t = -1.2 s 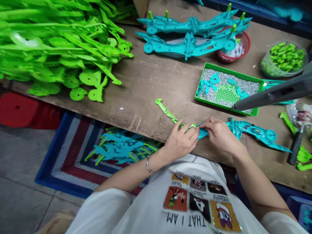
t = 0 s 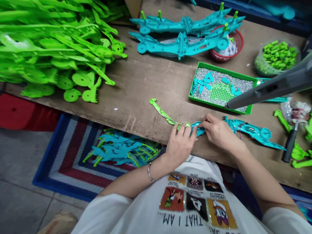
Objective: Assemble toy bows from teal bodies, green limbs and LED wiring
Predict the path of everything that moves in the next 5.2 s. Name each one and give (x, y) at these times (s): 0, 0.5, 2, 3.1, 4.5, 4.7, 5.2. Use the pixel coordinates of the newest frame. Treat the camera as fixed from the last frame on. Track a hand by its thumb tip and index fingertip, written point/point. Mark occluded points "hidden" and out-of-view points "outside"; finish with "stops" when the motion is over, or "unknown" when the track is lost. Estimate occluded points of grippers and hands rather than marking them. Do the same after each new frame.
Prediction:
clear plastic limb cover: (171, 40) (171, 40) (176, 49) (152, 115) (167, 121) (168, 122) (170, 122)
left hand: (196, 139)/(196, 127) (195, 139)/(196, 127) (170, 42)/(168, 36) (149, 116)/(144, 99) (165, 125)/(153, 108) (167, 125)/(161, 111) (133, 70)/(136, 65)
right hand: (206, 126)/(201, 128) (216, 126)/(211, 126) (216, 129)/(210, 127) stops

